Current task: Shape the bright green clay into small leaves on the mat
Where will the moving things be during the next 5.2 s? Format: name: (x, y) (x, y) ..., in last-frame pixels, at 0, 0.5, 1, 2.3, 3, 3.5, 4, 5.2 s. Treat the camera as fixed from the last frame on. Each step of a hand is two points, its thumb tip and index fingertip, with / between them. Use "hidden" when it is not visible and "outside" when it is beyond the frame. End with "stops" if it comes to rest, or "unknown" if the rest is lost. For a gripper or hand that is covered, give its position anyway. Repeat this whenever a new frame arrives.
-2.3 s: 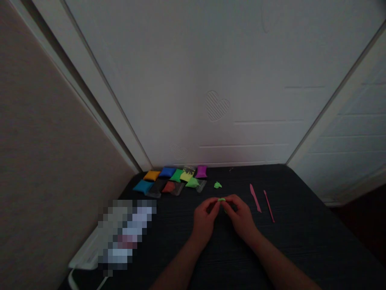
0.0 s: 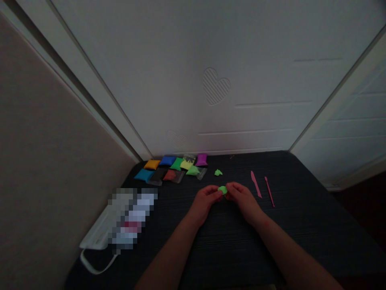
flattened piece of bright green clay: (223, 189) (224, 190) (223, 189) (222, 187) (224, 189) (228, 181) (220, 185) (222, 188)
left hand: (222, 192)/(222, 191) (223, 194)/(224, 192) (222, 192)/(223, 191) (220, 191)/(221, 189) (220, 190)/(221, 190) (213, 184)/(216, 180) (219, 189)/(220, 185) (223, 192)/(224, 189)
right hand: (227, 186)/(224, 192) (230, 184)/(226, 190) (227, 187)/(224, 186) (225, 190)/(223, 190) (226, 190)/(226, 192) (232, 182)/(229, 184) (225, 193)/(223, 186) (224, 192)/(221, 188)

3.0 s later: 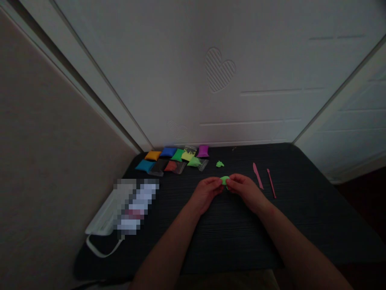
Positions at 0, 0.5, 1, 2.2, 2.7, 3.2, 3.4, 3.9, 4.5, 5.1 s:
flattened piece of bright green clay: (225, 180) (230, 172) (222, 176) (224, 179) (225, 179) (226, 179) (225, 179) stops
left hand: (221, 181)/(222, 181) (214, 175)/(217, 171) (221, 180)/(222, 176) (224, 183)/(225, 180) (223, 182)/(223, 180) stops
right hand: (228, 180)/(227, 183) (233, 173)/(231, 175) (226, 184)/(225, 177) (225, 183)/(223, 179) stops

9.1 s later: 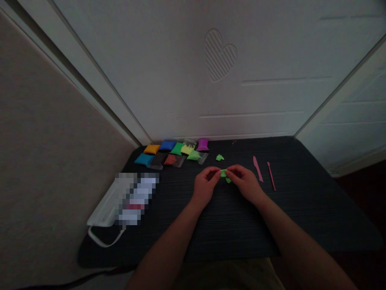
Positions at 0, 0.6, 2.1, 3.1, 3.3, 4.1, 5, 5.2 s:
left hand: (221, 173)/(221, 170) (223, 175)/(225, 173) (225, 174)/(227, 176) stops

